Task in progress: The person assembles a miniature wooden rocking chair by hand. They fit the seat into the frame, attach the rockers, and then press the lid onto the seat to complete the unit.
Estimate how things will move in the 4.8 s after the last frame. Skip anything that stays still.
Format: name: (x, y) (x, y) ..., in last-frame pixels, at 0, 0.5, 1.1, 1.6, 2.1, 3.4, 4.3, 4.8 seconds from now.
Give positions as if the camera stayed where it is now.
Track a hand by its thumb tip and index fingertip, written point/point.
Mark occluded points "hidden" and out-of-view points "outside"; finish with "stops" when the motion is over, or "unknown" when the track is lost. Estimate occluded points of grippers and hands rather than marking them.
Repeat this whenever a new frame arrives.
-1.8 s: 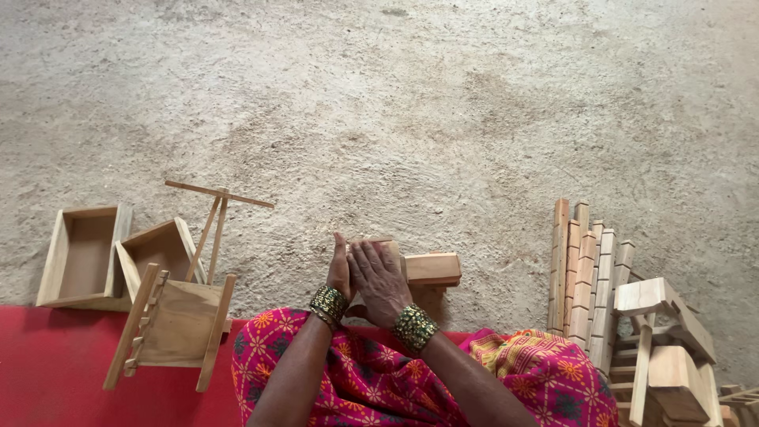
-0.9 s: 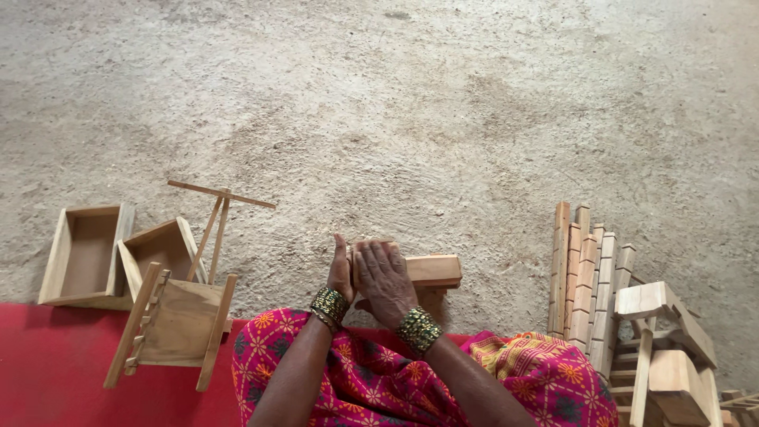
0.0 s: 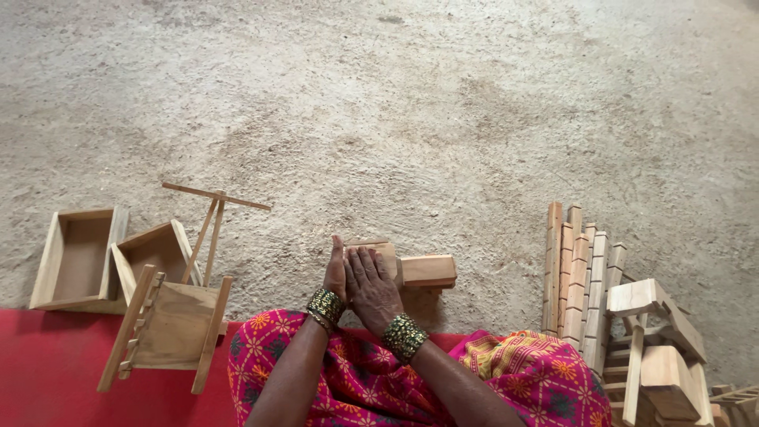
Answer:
left hand: (332, 236)/(372, 247) (336, 237)/(370, 245) (334, 237)/(371, 243) (341, 236)/(374, 245) (365, 250)/(370, 255) (370, 252)/(368, 255) (270, 323)/(263, 324) (445, 405)/(435, 393)
right hand: (349, 289)/(346, 254) (365, 297)/(365, 254) (367, 286)/(368, 252) (382, 290)/(374, 262) (389, 295)/(377, 271) (410, 287)/(400, 262) (402, 271)/(404, 251) (416, 269)/(418, 252)

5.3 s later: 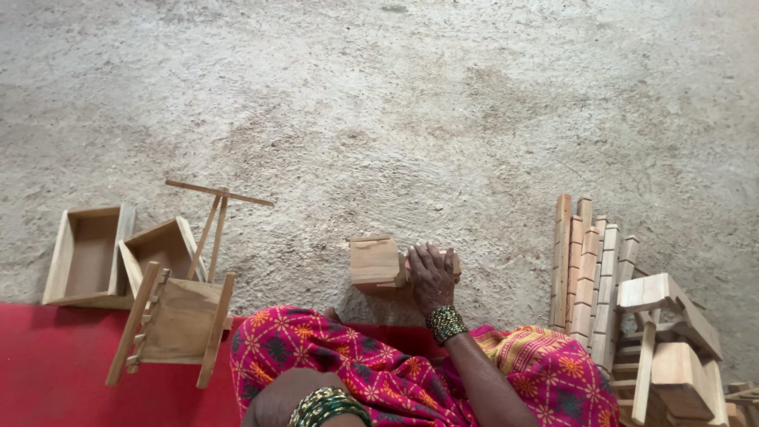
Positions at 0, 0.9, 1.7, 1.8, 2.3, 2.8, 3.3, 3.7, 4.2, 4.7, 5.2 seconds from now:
right hand: (411, 264)/(412, 246) (396, 257)/(397, 235) (366, 282)/(360, 256) (376, 268)/(366, 249) (411, 253)/(408, 239) (412, 268)/(423, 246) stops

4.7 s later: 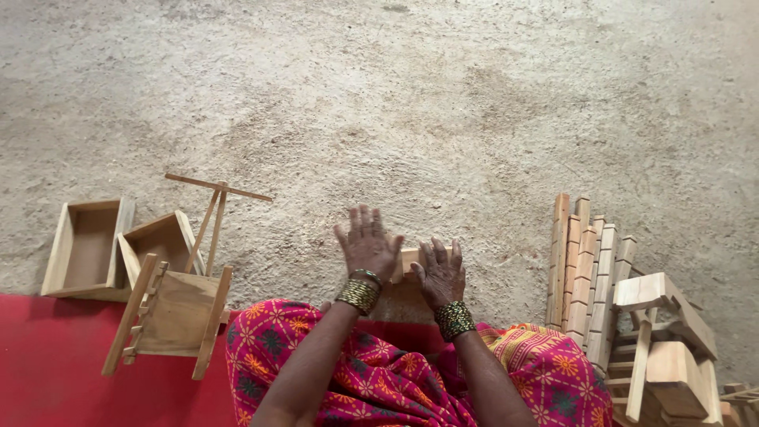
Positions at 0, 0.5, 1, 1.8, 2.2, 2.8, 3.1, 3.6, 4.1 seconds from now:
left hand: (401, 237)/(373, 211) (394, 235)/(366, 211) (394, 244)/(365, 218) (406, 275)/(393, 234) (389, 275)/(399, 243) (438, 274)/(431, 240) (464, 262)/(445, 229) (451, 256)/(439, 232) (440, 237)/(423, 254)
right hand: (414, 265)/(424, 243) (414, 264)/(424, 242) (413, 264)/(424, 242) (413, 265)/(424, 242) (542, 220)/(506, 202) (469, 255)/(466, 245) (459, 254)/(457, 243) stops

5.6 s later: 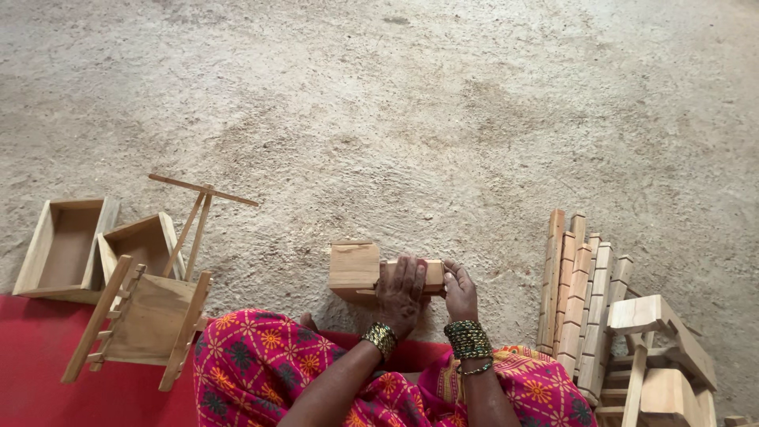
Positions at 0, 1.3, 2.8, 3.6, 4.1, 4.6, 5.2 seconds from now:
small reddish sandpaper piece: (412, 267) hidden (394, 236) (362, 259) (362, 261) (363, 251) (364, 259)
left hand: (433, 293)/(423, 261) (399, 307)/(435, 292) (389, 263)/(403, 236) (400, 292)/(368, 249) (400, 295)/(365, 253) (401, 289)/(368, 247) (398, 298)/(368, 253)

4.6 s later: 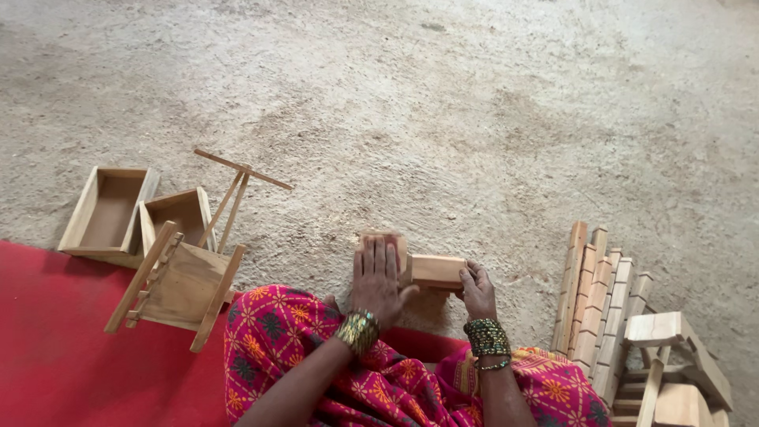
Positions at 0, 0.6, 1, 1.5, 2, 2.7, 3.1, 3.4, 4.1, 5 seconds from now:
wooden toy vehicle body: (410, 266) (407, 266) (407, 266) (406, 264) (406, 266) (405, 266) (405, 267) (405, 267) (411, 267) (418, 288)
small reddish sandpaper piece: (383, 246) (383, 253) (387, 238) (387, 240) (384, 245) (393, 268) (422, 281) (422, 284) (444, 279) hidden
left hand: (417, 285)/(388, 242) (413, 294)/(388, 248) (410, 269)/(390, 230) (409, 272)/(388, 232) (394, 272)/(387, 239) (392, 287)/(402, 263) (423, 281)/(423, 276) (407, 291)/(404, 261) (390, 285)/(385, 237) (398, 270)/(377, 251)
right hand: (464, 269)/(465, 261) (458, 273)/(461, 263) (457, 273)/(459, 264) (456, 274)/(459, 264) (456, 274)/(459, 264) (452, 273)/(460, 260) (435, 279)/(427, 269) (435, 280)/(429, 271) (453, 275)/(452, 268) (418, 283)/(412, 274)

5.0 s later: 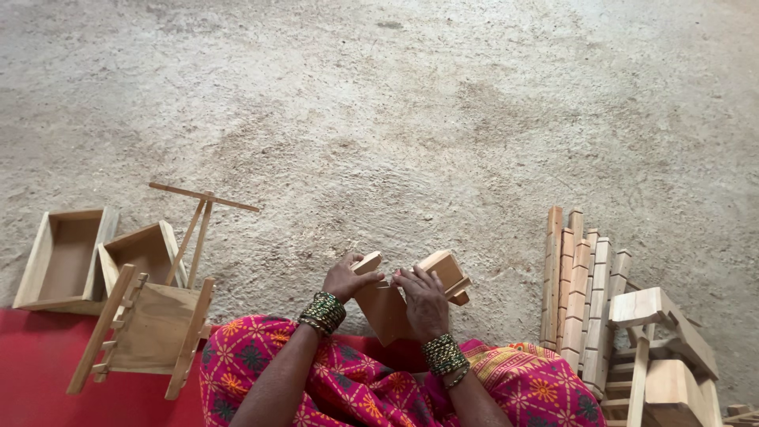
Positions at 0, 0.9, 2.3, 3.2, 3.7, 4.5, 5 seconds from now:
small reddish sandpaper piece: hidden (403, 293) (364, 275) (376, 288) (360, 270) (381, 294) hidden
left hand: (384, 276)/(361, 258) (390, 292)/(399, 274) (397, 294)/(360, 265) (404, 313)/(373, 278) (393, 293)/(358, 262) (391, 330)/(382, 291) (353, 294)/(355, 281)
right hand: (405, 287)/(397, 278) (402, 287)/(402, 275) (419, 283)/(435, 264) (419, 283)/(436, 265) (419, 282)/(435, 263) (412, 289)/(427, 268) (419, 314)/(403, 289)

